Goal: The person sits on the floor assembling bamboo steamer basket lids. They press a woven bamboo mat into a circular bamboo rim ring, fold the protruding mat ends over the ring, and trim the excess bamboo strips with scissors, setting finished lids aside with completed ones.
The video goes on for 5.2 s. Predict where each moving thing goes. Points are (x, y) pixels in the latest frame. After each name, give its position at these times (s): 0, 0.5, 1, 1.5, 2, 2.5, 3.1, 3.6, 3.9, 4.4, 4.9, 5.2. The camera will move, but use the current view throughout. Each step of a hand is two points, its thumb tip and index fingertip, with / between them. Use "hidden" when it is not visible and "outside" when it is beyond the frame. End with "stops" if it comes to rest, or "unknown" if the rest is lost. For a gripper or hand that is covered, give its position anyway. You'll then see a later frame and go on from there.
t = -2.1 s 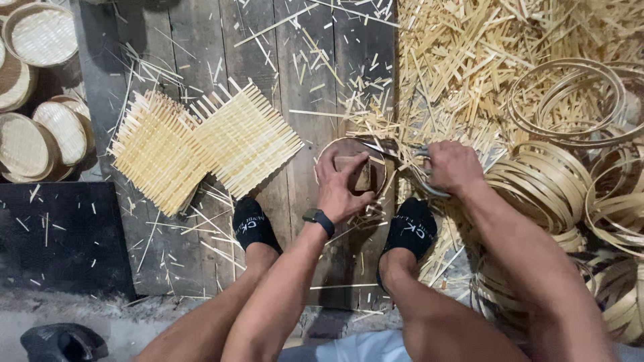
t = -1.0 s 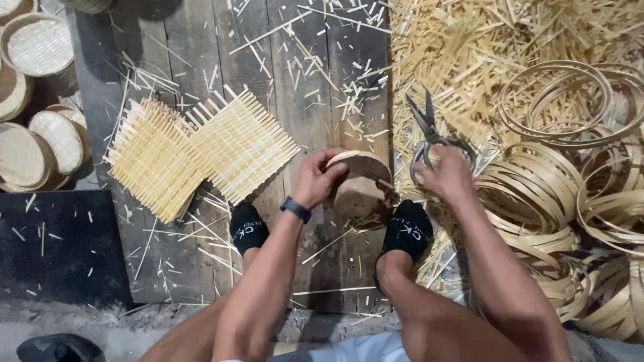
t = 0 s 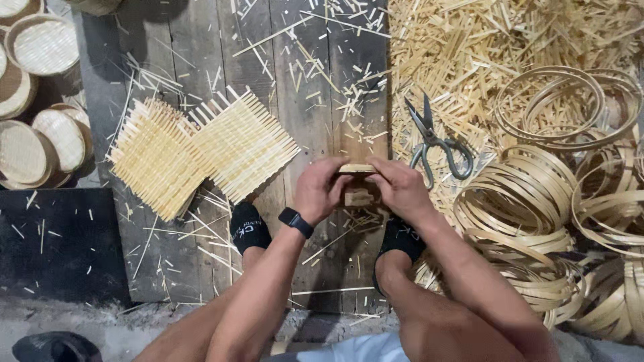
round wooden mold with block handle: (358, 184) (354, 182) (355, 184) (358, 188) (355, 177) (354, 173) (352, 169) (417, 177) (396, 178) (349, 169) hidden hidden
round woven bamboo lid: (357, 169) (352, 165) (353, 171) (356, 174) (345, 162) (348, 163) (345, 158) (351, 170) outside hidden hidden hidden
square woven bamboo mat with long spokes: (243, 147) (243, 147) (243, 147) (243, 147) (243, 147) (243, 147) (243, 147) (243, 147) (243, 147) (241, 140) (329, 149) (345, 169)
left hand: (345, 179)/(344, 161) (334, 179)/(331, 163) (344, 177)/(342, 162) (350, 182)/(347, 167) (340, 164)/(339, 153) (334, 157)/(334, 157) (330, 148)/(328, 149) (322, 156)/(319, 158) (344, 147)/(344, 152) (267, 157)/(256, 133) (317, 189)/(337, 172) (324, 187)/(307, 170)
right hand: (375, 178)/(370, 161) (382, 175)/(378, 160) (370, 175)/(367, 164) (369, 181)/(367, 166) (351, 198)/(383, 164) (343, 190)/(367, 173) (341, 187)/(364, 172) (429, 182)/(436, 179) (410, 183)/(415, 179) (373, 174)/(368, 175) (412, 155)/(391, 161) (382, 175)/(386, 173)

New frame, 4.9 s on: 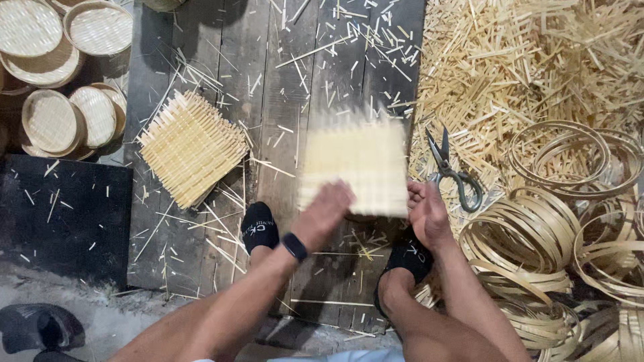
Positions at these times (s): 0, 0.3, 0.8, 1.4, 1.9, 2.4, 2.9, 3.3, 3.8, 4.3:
square woven bamboo mat with long spokes: (355, 168) (364, 189) (361, 196) (368, 194) stops
bamboo rim ring: (560, 155) (560, 155) (560, 155) (555, 155) (620, 144) (484, 199) (413, 221) (375, 189) (363, 193) (364, 193)
left hand: (333, 204)/(356, 191) (339, 204)/(325, 185) (326, 196)/(320, 188) (358, 213)/(358, 193) (358, 203)/(347, 182) (392, 163)/(415, 159) (371, 163)/(358, 183) (334, 152)/(339, 157) (331, 184)/(327, 176) (331, 181)/(327, 177)
right hand: (428, 186)/(406, 189) (395, 201)/(399, 200) (408, 199)/(414, 196) (526, 190)/(538, 187) (609, 176)/(612, 173) (553, 195)/(527, 201) (453, 164)/(472, 195) (422, 184)/(422, 178) (399, 186)/(405, 181) (397, 186)/(403, 181)

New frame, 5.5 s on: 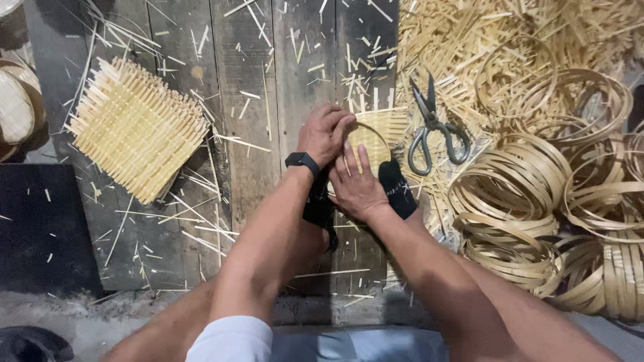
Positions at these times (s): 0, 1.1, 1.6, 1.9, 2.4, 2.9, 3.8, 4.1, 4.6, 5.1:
metal scissors: (432, 123) (432, 123) (423, 120) (426, 132) (382, 168) (395, 151) (400, 142) (397, 138) (391, 138) (404, 146)
round wooden mold with block handle: hidden (354, 149) (333, 159) (336, 149) (335, 147) (342, 150) stops
square woven bamboo mat with long spokes: (364, 146) (361, 147) (345, 155) (348, 146) (340, 148) stops
bamboo rim ring: (357, 156) (355, 135) (333, 157) (335, 148) (335, 148) (342, 150) stops
left hand: (350, 120)/(349, 119) (345, 138)/(340, 123) (332, 183)/(315, 154) (353, 172)/(335, 130) (355, 164)/(323, 130) (365, 166)/(336, 131) (347, 174)/(338, 133) (347, 166)/(343, 133) (360, 165)/(337, 131) (359, 166)/(333, 128)
right hand: (327, 195)/(333, 162) (492, 137)/(509, 144) (411, 156)/(442, 134) (413, 159)/(421, 154) (375, 182)/(381, 190) (403, 163)/(425, 155) (411, 154)/(424, 149) (412, 149)/(419, 144) (408, 153)/(417, 143) (411, 165)/(435, 150)

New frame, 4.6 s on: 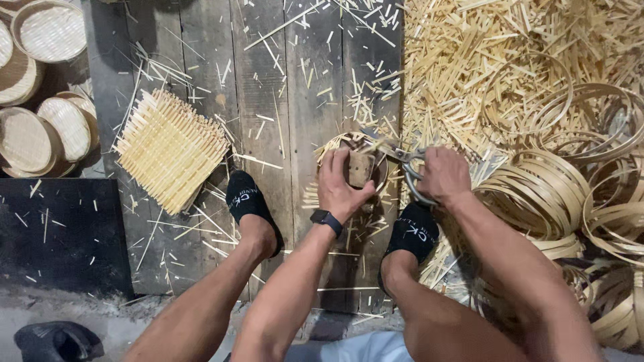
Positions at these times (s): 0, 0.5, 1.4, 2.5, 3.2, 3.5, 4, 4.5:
metal scissors: (404, 157) (417, 165) (409, 159) (409, 159) (412, 153) (441, 142) (437, 138) (437, 138)
round wooden mold with block handle: (354, 167) (353, 168) (352, 171) (350, 172) (352, 178) (351, 182) (365, 191) (365, 188)
square woven bamboo mat with long spokes: (349, 167) (350, 168) (349, 167) (349, 172) (351, 178) (351, 180) (367, 187) (365, 187)
bamboo rim ring: (353, 167) (353, 168) (351, 171) (349, 172) (351, 178) (351, 180) (367, 187) (365, 187)
left hand: (369, 183)/(347, 150) (369, 183)/(343, 147) (367, 188)/(339, 148) (366, 197)/(366, 161) (359, 205)/(369, 180) (337, 150)/(331, 147) (360, 155)/(357, 149) (341, 182)/(335, 182)
right hand: (423, 171)/(433, 162) (426, 183)/(451, 169) (415, 172)/(434, 161) (422, 169)/(437, 154) (422, 168)/(434, 167) (434, 174)/(464, 156) (388, 178)/(396, 175) (393, 186)/(396, 186)

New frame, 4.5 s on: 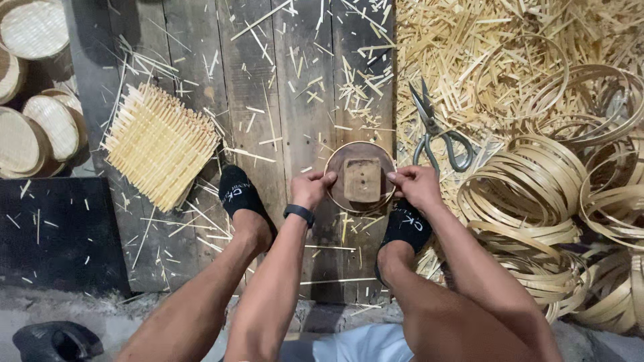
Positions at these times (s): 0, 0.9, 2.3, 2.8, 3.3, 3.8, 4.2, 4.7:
round wooden mold with block handle: (360, 178) (364, 169) (342, 152) (339, 152) (339, 152) hidden hidden hidden
square woven bamboo mat with long spokes: (360, 177) (356, 156) hidden hidden hidden hidden hidden hidden
bamboo rim ring: (360, 177) (357, 158) hidden hidden hidden hidden hidden hidden
square woven bamboo mat: (161, 147) (161, 147) (161, 147) (148, 131) (182, 120) (342, 157) (337, 160) (336, 158)
square woven bamboo mat: hidden hidden hidden hidden (164, 135) (198, 133) stops
left hand: (336, 173)/(330, 173) (337, 185)/(333, 171) (305, 138)/(302, 134) (187, 136)/(187, 133) (234, 123)/(234, 135) (308, 159)/(286, 148) (302, 165)/(296, 155) (273, 149)/(251, 136)
right hand: (389, 175)/(392, 175) (380, 176)/(382, 165) (373, 161)/(372, 164) (382, 170)/(378, 180) (399, 157)/(390, 162) (373, 157)/(383, 159) (378, 157)/(392, 147) (501, 108)/(507, 109)

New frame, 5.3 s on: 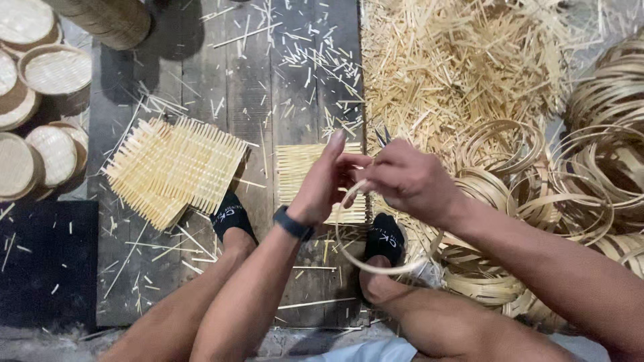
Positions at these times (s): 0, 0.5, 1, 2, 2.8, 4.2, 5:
bamboo rim ring: (387, 223) (353, 189) (341, 206) (320, 185) (327, 184) (327, 192) (322, 189)
left hand: (333, 137)/(368, 169) (303, 149)/(330, 166) (316, 162)/(307, 179) (288, 179)/(284, 175) (295, 179)/(291, 177) (318, 158)/(320, 160) (313, 208)/(322, 191)
right hand: (362, 185)/(366, 178) (360, 145)/(364, 137) (359, 166)/(360, 185) (349, 179)/(355, 176) (355, 176)/(360, 172) (325, 161)/(334, 163) (410, 193)/(421, 191)

